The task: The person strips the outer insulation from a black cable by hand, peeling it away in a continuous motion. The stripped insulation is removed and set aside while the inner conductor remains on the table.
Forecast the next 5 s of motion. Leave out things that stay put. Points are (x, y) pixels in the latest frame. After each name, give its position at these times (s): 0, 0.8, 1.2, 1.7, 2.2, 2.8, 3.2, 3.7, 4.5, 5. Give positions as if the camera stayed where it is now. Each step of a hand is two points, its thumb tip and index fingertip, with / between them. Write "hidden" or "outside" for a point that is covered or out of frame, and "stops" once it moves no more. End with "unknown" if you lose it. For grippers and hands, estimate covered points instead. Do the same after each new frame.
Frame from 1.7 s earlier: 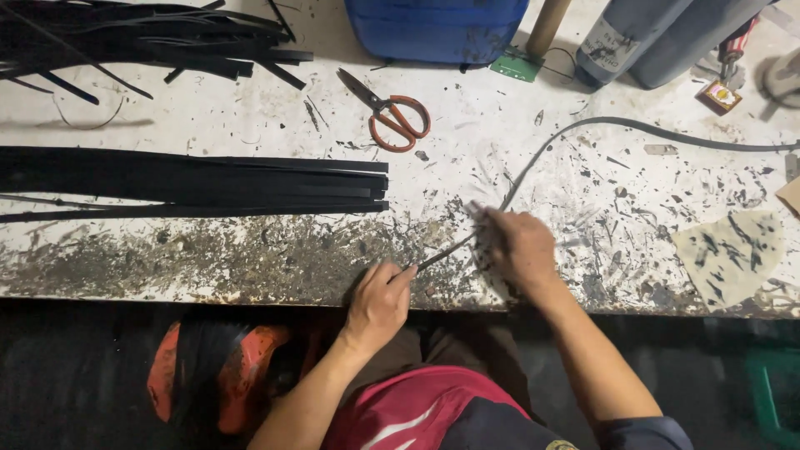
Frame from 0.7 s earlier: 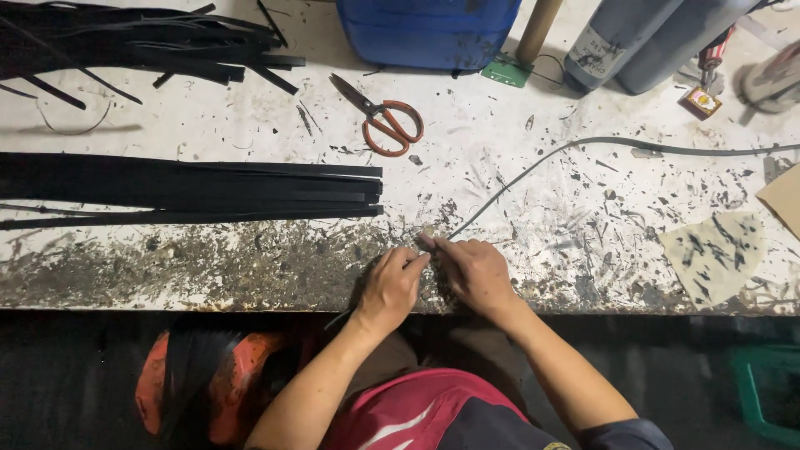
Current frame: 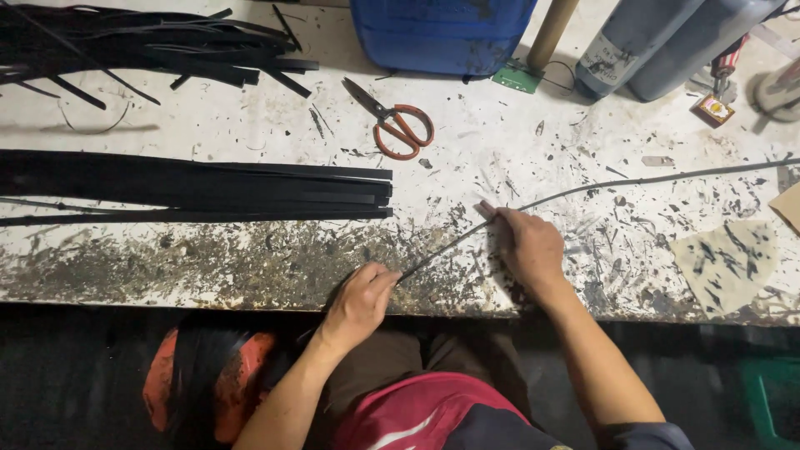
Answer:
long black strip: (550, 199) (550, 208) (532, 228) (473, 237) (420, 208) (462, 260) (475, 273) (450, 261) (495, 234) (478, 235)
reddish-brown stick tool: (491, 212) (443, 243) (426, 261) (524, 222) (539, 217) (491, 255) (525, 235) (484, 254) (448, 250) (489, 220)
left hand: (392, 284)/(400, 279) (392, 283)/(409, 275) (366, 294)/(385, 286) (290, 301)/(305, 284) (307, 285)/(305, 260) (442, 272)/(456, 253) (402, 301)/(409, 287) (404, 295)/(406, 284) (428, 275)/(435, 262) (424, 278)/(434, 265)
right hand: (497, 231)/(489, 217) (453, 254)/(438, 234) (444, 260)/(443, 260) (525, 223)/(532, 228) (535, 227)/(540, 234) (476, 279)/(483, 270) (521, 242)/(533, 250) (498, 260)/(491, 257) (463, 264)/(452, 244) (493, 242)/(486, 223)

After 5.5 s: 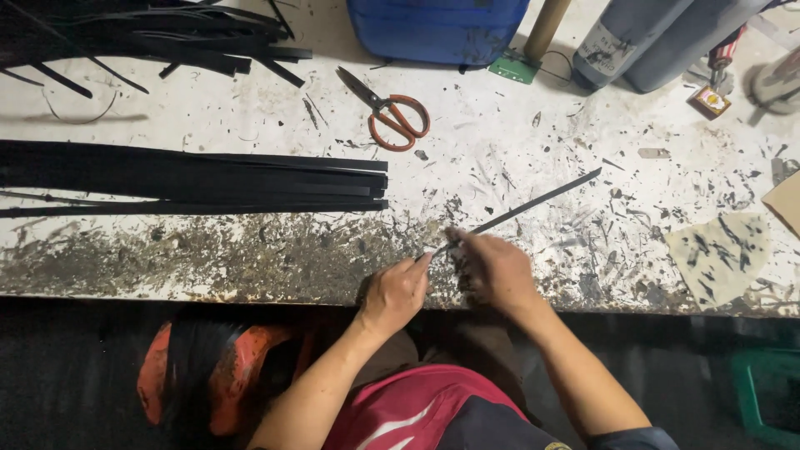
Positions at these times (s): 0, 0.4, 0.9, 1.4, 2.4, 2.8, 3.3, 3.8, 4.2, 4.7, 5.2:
reddish-brown stick tool: (458, 235) (459, 234) (478, 226) (487, 218) (475, 230) (486, 218) (479, 220) (492, 212) (535, 199) (448, 246) (477, 221)
left hand: (424, 274)/(434, 262) (426, 275)/(436, 263) (426, 276)/(436, 264) (426, 276)/(436, 264) (425, 277)/(435, 266) (426, 278)/(435, 265) (425, 276)/(434, 265) (425, 277)/(433, 265) (424, 277)/(433, 265) (425, 280)/(432, 266) (398, 306)/(408, 294)
right hand: (474, 251)/(461, 236) (479, 248)/(464, 233) (488, 242)/(479, 225) (495, 236)/(488, 223) (485, 244)/(479, 229) (495, 241)/(490, 221) (486, 240)/(478, 224) (503, 229)/(499, 212) (537, 211)/(534, 197) (467, 260)/(453, 246) (488, 237)/(484, 220)

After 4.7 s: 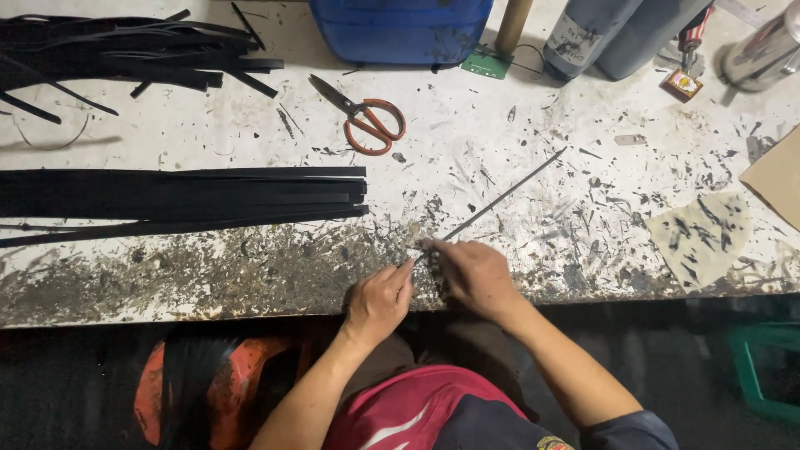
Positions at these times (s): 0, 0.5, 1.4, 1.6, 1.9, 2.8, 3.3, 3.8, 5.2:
long black strip: (478, 214) (469, 217) (470, 225) (462, 233) (469, 227) (452, 233) (449, 230) (441, 227) (436, 231)
reddish-brown stick tool: (429, 245) (459, 217) (431, 241) (471, 221) (429, 237) (431, 241) (428, 241) (427, 234) (416, 241)
left hand: (409, 280)/(415, 266) (382, 308)/(391, 296) (408, 267)/(415, 260) (393, 279)/(401, 272) (416, 263)/(418, 259) (401, 271)/(400, 269) (417, 260)/(416, 257) (407, 264)/(407, 262) (405, 263)/(406, 261)
right hand: (449, 257)/(434, 244) (469, 233)/(464, 216) (436, 257)/(430, 245) (475, 236)/(471, 224) (445, 249)/(437, 238) (453, 250)/(445, 237) (440, 252)/(432, 239) (443, 249)/(435, 232) (428, 250)/(421, 237)

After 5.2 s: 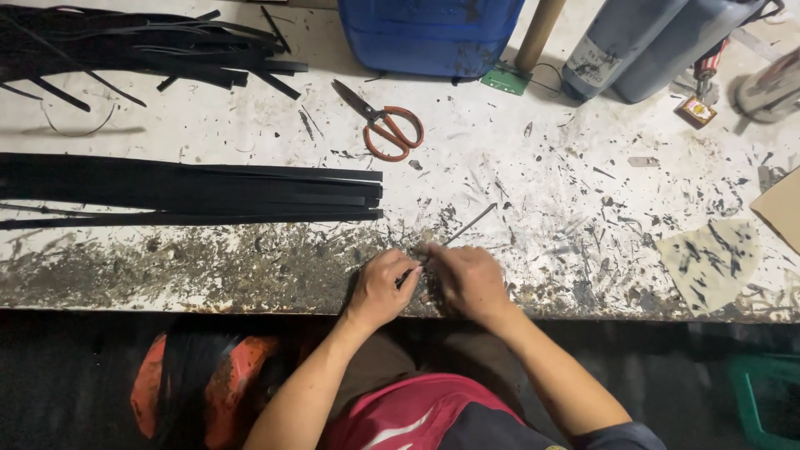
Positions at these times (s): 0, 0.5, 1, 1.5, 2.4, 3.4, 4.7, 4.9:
long black strip: (450, 240) (447, 241) (495, 243) (529, 242) (517, 189) (491, 190) (497, 187) (498, 185)
reddish-brown stick tool: (428, 249) (529, 203) (501, 249) (467, 304) (467, 304) (467, 304) (442, 229) (491, 195)
left hand: (417, 270)/(418, 268) (417, 272)/(418, 269) (452, 273)/(455, 268) (401, 319)/(406, 314) (377, 282)/(381, 276) (393, 264)/(393, 261) (404, 278)/(408, 273) (404, 277)/(408, 274)
right hand: (441, 258)/(435, 245) (534, 218)/(530, 206) (466, 264)/(456, 252) (578, 212)/(578, 241) (593, 147)/(575, 152) (504, 245)/(500, 232) (466, 247)/(453, 225) (504, 217)/(492, 199)

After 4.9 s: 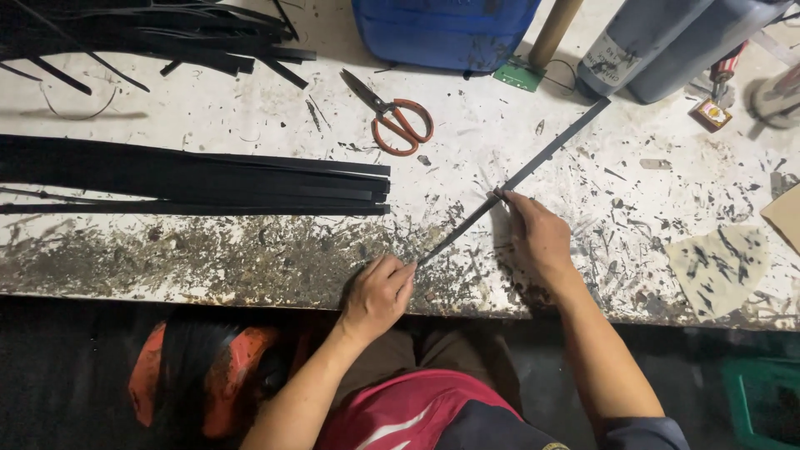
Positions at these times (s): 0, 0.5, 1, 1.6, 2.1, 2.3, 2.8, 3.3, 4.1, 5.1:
long black strip: (510, 184) (519, 182) (527, 191) stops
reddish-brown stick tool: (502, 194) (454, 232) (490, 208) (498, 196) (480, 213) (479, 210) (447, 238) (489, 203) (451, 234) (447, 237)
left hand: (412, 275)/(416, 271) (426, 269)/(437, 261) (424, 268)/(437, 260) (424, 268)/(436, 258) (423, 268)/(435, 260) stops
right hand: (515, 216)/(502, 198) (472, 252)/(458, 232) (506, 231)/(494, 204) (533, 215)/(523, 184) (512, 234)/(495, 208) (508, 236)/(489, 211) (474, 259)/(451, 233) (512, 232)/(494, 204) (480, 256)/(458, 230) (463, 258)/(452, 236)

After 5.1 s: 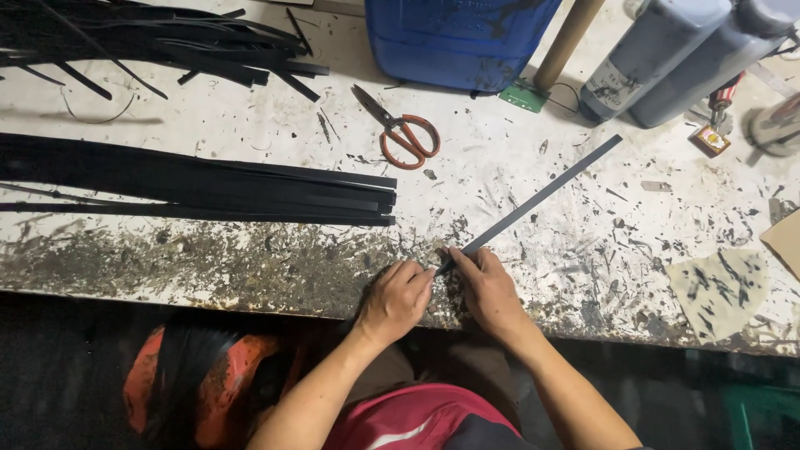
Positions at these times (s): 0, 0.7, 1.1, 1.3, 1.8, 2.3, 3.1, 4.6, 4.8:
reddish-brown stick tool: (449, 251) (451, 250) (451, 249) (454, 249) (445, 251) (479, 232) (442, 254) (475, 241) (429, 268)
right hand: (464, 273)/(453, 251) (458, 272)/(453, 249) (459, 271)/(455, 249) (458, 271)/(455, 249) (461, 276)/(450, 254) (494, 264)/(481, 236) (464, 282)/(445, 258) (486, 268)/(476, 247) (456, 288)/(436, 266)

